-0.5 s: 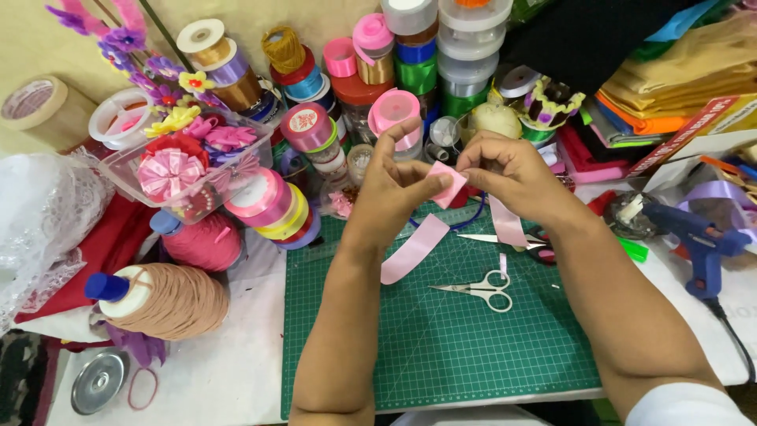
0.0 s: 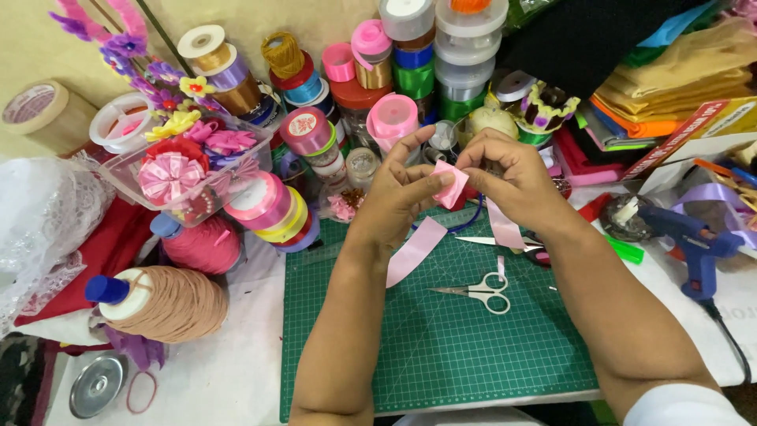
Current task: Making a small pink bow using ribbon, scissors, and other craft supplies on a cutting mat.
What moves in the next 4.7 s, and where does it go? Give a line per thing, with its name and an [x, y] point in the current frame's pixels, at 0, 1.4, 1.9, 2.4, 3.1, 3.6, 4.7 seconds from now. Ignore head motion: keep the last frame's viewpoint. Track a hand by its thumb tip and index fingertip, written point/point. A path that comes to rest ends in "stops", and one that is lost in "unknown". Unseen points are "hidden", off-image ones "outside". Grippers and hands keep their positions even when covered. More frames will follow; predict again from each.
folded pink ribbon piece: [450, 185] [435, 161] [438, 165] [448, 170] [437, 173] [441, 193] [455, 202]
left hand: [450, 180]/[430, 130] [435, 154]/[417, 142] [440, 157]/[419, 144] [446, 162]/[418, 147] [438, 169]/[405, 119] [455, 197]/[412, 108] [468, 202]/[442, 141]
right hand: [456, 174]/[457, 171] [472, 159]/[468, 156] [503, 128]/[503, 126] [463, 161]/[463, 154] [457, 172]/[457, 176] [462, 182]/[462, 181] [468, 182]/[471, 176]

